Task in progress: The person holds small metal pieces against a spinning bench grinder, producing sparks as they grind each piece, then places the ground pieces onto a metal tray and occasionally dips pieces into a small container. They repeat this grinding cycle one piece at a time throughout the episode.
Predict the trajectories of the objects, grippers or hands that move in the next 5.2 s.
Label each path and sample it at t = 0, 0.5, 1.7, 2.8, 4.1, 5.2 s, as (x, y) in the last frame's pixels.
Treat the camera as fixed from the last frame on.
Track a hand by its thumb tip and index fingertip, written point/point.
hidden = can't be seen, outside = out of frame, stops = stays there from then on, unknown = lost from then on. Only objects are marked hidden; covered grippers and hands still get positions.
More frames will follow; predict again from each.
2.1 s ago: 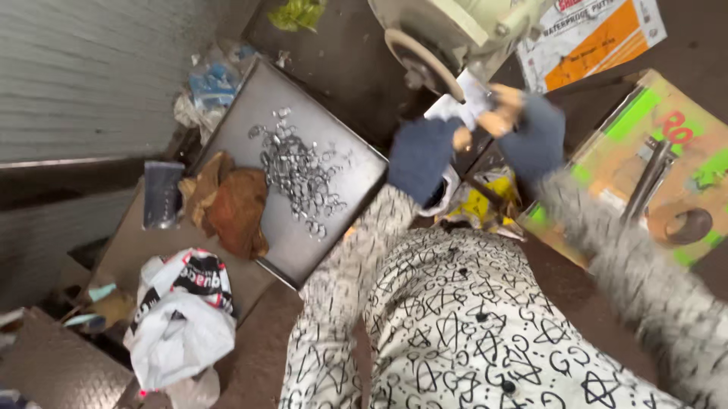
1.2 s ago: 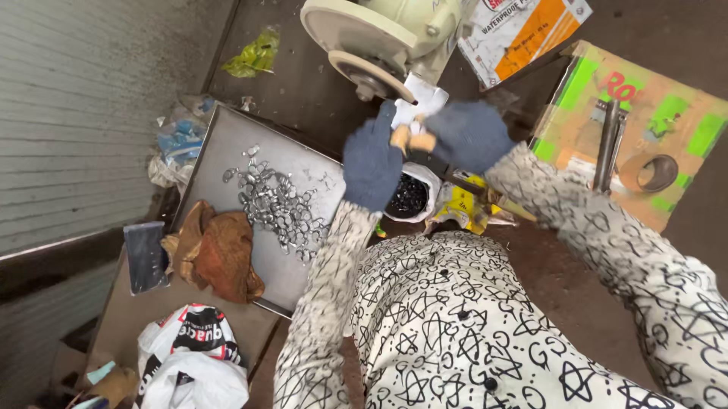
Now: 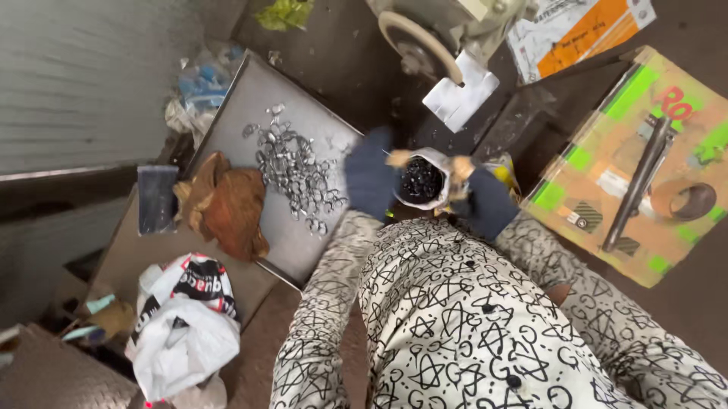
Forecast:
left hand: (396, 150)/(376, 119) (432, 161)/(426, 144) (455, 144)/(447, 132) (433, 102)/(432, 88) (342, 142)/(337, 130) (440, 126)/(439, 88)
right hand: (463, 166)/(447, 169) (433, 174)/(435, 152) (505, 123)/(490, 125) (468, 105)/(478, 85) (410, 192)/(415, 170) (462, 123)/(471, 111)

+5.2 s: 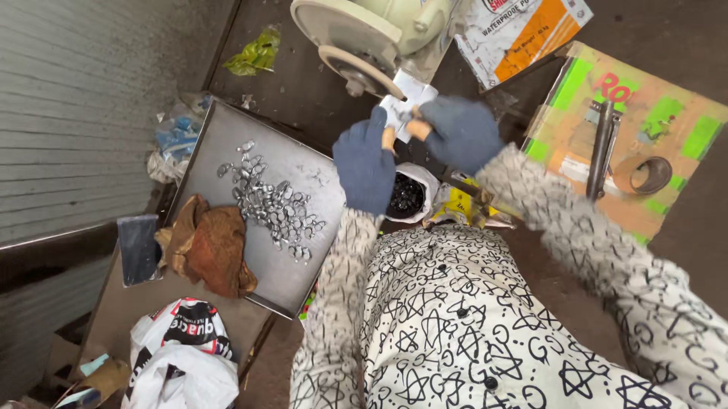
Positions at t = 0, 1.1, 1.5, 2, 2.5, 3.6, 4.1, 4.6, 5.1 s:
left hand: (392, 139)/(384, 105) (401, 126)/(398, 108) (301, 186)/(279, 168) (344, 182)/(345, 159) (393, 111)/(383, 99) (302, 189)/(293, 174) (318, 180)/(311, 170) (393, 121)/(381, 102) (393, 123)/(386, 105)
right hand: (410, 133)/(417, 121) (419, 108)/(412, 89) (442, 168)/(403, 171) (375, 198)/(374, 174) (411, 119)/(416, 100) (404, 194)/(394, 201) (375, 191)/(374, 178) (410, 121)/(417, 105) (416, 110)/(409, 90)

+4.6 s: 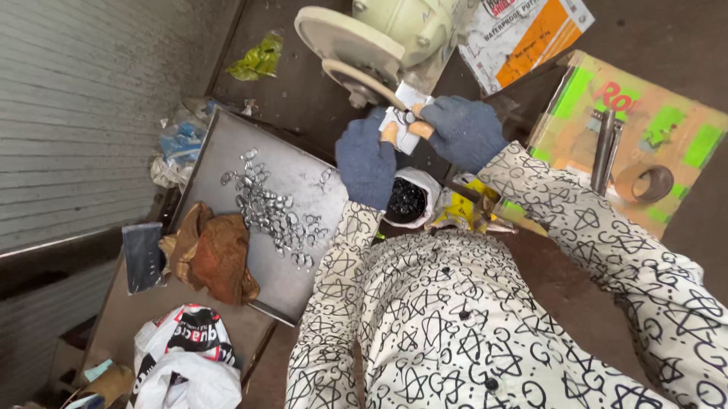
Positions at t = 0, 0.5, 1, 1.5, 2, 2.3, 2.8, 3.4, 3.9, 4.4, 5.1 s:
small metal piece: hidden hidden hidden (400, 174) (411, 113) (407, 114) hidden hidden hidden hidden hidden
left hand: (396, 132)/(384, 113) (396, 132)/(388, 115) (347, 166)/(322, 153) (390, 168)/(391, 149) (393, 130)/(385, 118) (397, 129)/(394, 106) (295, 200)/(283, 183) (397, 139)/(384, 110) (391, 143)/(379, 124) (400, 126)/(383, 119) (311, 185)/(285, 169)
right hand: (413, 133)/(420, 117) (418, 122)/(412, 102) (429, 184)/(418, 186) (409, 188)/(403, 164) (416, 127)/(423, 111) (418, 123)/(405, 105) (415, 207)/(423, 187) (409, 148)/(415, 128) (416, 146)/(417, 118) (418, 127)/(418, 109) (411, 198)/(402, 199)

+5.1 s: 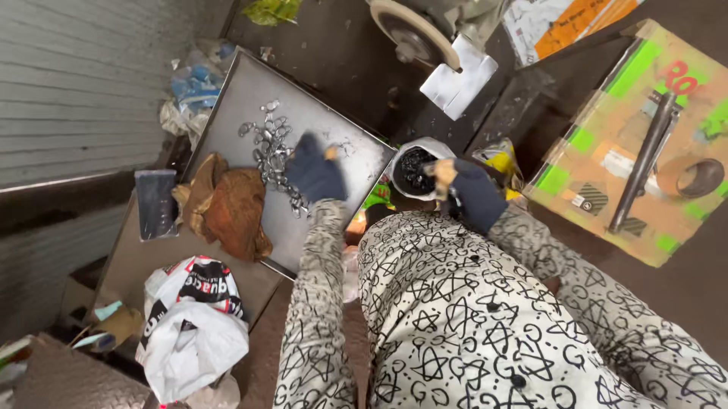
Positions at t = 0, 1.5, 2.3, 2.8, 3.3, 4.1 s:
small metal piece: hidden hidden hidden (466, 92) (458, 75) hidden
left hand: (337, 145)/(311, 125) (438, 99)/(439, 72) (329, 121)/(319, 97) (453, 109)/(445, 77) (427, 84)/(425, 71) (364, 127)/(351, 89)
right hand: (443, 169)/(432, 169) (469, 84)/(466, 58) (426, 178)/(425, 176) (482, 118)/(493, 91) (462, 91)/(472, 75) (473, 150)/(459, 147)

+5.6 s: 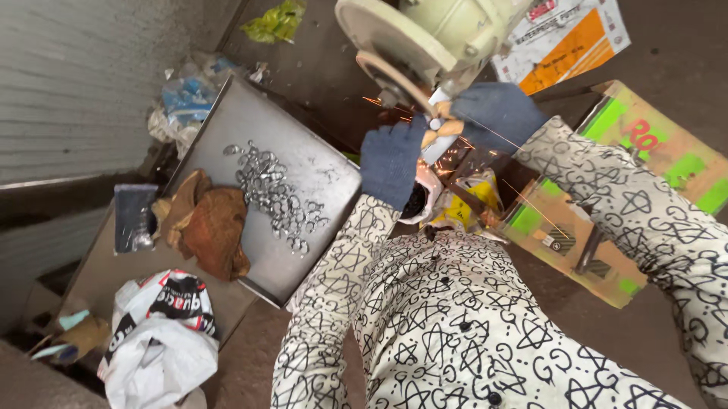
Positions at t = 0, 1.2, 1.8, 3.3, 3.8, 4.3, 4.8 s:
small metal piece: hidden hidden hidden hidden hidden (402, 188) (440, 121)
left hand: (415, 141)/(417, 115) (414, 149)/(414, 117) (420, 136)/(420, 114) (412, 137)/(412, 112) (316, 139)/(301, 129) (391, 184)/(392, 158) (425, 127)/(412, 116)
right hand: (445, 134)/(443, 115) (433, 153)/(443, 133) (445, 132)/(445, 111) (451, 135)/(443, 109) (432, 209)/(420, 207) (413, 192)/(407, 203) (439, 138)/(451, 119)

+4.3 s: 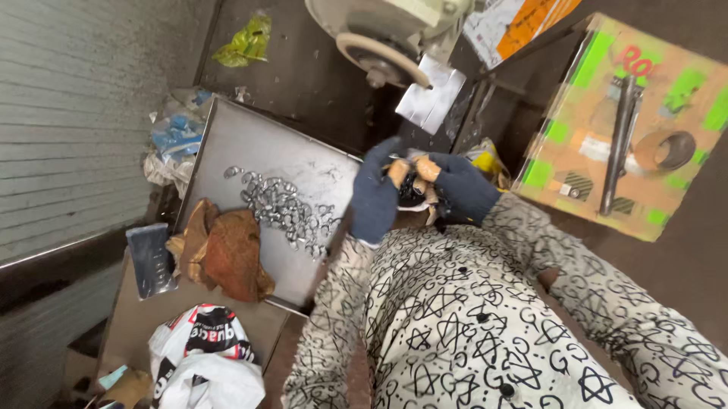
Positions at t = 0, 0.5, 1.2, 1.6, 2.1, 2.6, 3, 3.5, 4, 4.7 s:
small metal piece: (409, 166) (433, 90) hidden hidden hidden hidden hidden hidden hidden hidden
small metal piece: hidden hidden hidden hidden hidden hidden hidden (391, 166) (436, 92) hidden
left hand: (397, 165)/(393, 139) (418, 101)/(402, 93) (448, 162)/(422, 124) (317, 171)/(303, 160) (412, 120)/(404, 87) (410, 112)/(403, 92) (431, 153)/(426, 127) (388, 173)/(376, 157) (420, 100)/(404, 92) (420, 145)/(420, 137)
right hand: (421, 168)/(417, 181) (436, 105)/(443, 84) (487, 111)/(468, 106) (417, 189)/(422, 176) (434, 113)/(443, 96) (441, 106)/(434, 83) (477, 118)/(468, 114) (407, 195)/(406, 172) (439, 105)/(446, 84) (473, 115)/(463, 121)

